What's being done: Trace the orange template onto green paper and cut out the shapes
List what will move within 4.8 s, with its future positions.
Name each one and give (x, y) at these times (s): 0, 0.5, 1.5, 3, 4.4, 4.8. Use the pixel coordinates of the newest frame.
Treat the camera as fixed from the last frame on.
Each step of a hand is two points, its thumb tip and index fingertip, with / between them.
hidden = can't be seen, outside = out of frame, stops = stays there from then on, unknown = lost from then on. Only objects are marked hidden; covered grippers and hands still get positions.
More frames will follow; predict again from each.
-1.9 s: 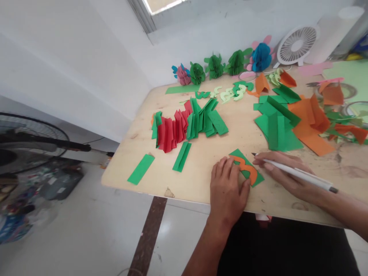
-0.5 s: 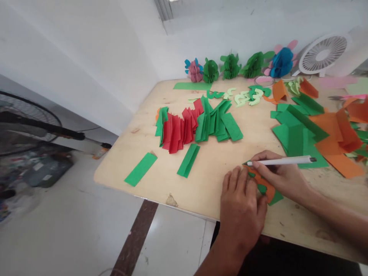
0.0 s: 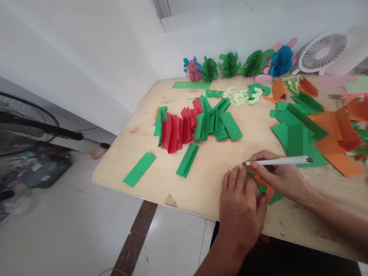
white pen: (278, 161) (279, 164) (290, 170) (303, 179) stops
right hand: (250, 163)/(249, 165) (251, 166)/(250, 167) (260, 168)/(259, 171) (272, 175)/(269, 177) (272, 179)/(270, 181) (274, 179)/(271, 181)

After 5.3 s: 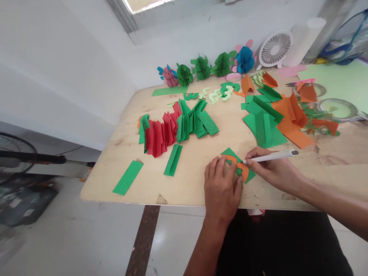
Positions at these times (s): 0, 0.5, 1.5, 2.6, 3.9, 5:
white pen: (270, 156) (275, 160) (277, 164) (279, 167) (285, 175) (283, 187)
right hand: (247, 161)/(246, 164) (250, 162)/(249, 165) (252, 163)/(250, 166) (254, 166)/(253, 169) (260, 174)/(257, 174) (258, 177)/(245, 172)

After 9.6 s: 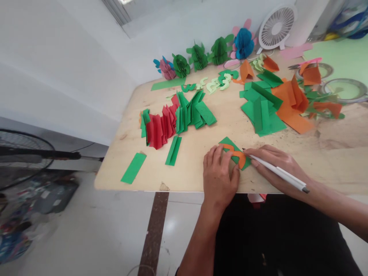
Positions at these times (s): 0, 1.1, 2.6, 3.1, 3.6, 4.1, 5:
white pen: (276, 170) (273, 178) (282, 171) stops
right hand: (254, 161)/(241, 154) (251, 167)/(240, 163) (247, 168)/(246, 171) (247, 169)/(246, 172) (247, 169)/(247, 172) (248, 167)/(247, 171) (249, 165)/(249, 169)

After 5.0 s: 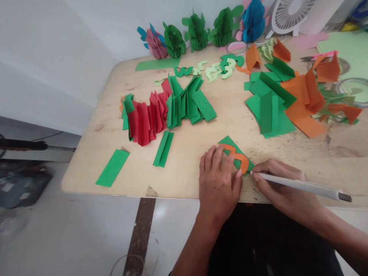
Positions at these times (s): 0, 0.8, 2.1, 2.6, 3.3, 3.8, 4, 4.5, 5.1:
white pen: (300, 185) (301, 180) (280, 197) (280, 199) (279, 198) (277, 150) (262, 146) (258, 146) (256, 149)
left hand: (238, 172)/(235, 157) (238, 171)/(235, 157) (237, 173)/(236, 158) (232, 179)/(231, 160) (232, 189)/(232, 162) stops
right hand: (256, 174)/(256, 178) (258, 168)/(258, 171) (256, 178)/(243, 167) (257, 178)/(244, 168) (257, 180)/(244, 167) (239, 150)/(233, 150) (230, 148)/(228, 149) (229, 149)/(226, 151) (229, 151)/(225, 152)

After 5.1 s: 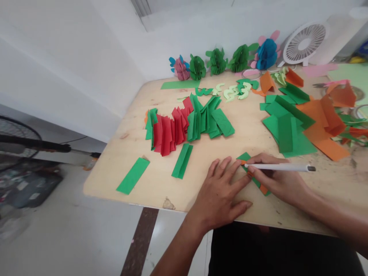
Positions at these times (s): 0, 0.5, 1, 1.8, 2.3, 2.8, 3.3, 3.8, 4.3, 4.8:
white pen: (279, 167) (279, 167) (279, 167) (280, 168) (283, 165) (280, 166) (280, 168) (283, 170) (286, 171) (289, 172)
right hand: (250, 167)/(246, 168) (250, 167)/(246, 169) (250, 167)/(246, 168) (251, 168)/(248, 170) (251, 166)/(247, 168) (251, 165)/(247, 170) (251, 167)/(247, 170) (251, 168)/(248, 170) (254, 169)/(252, 171) (257, 170)/(254, 172)

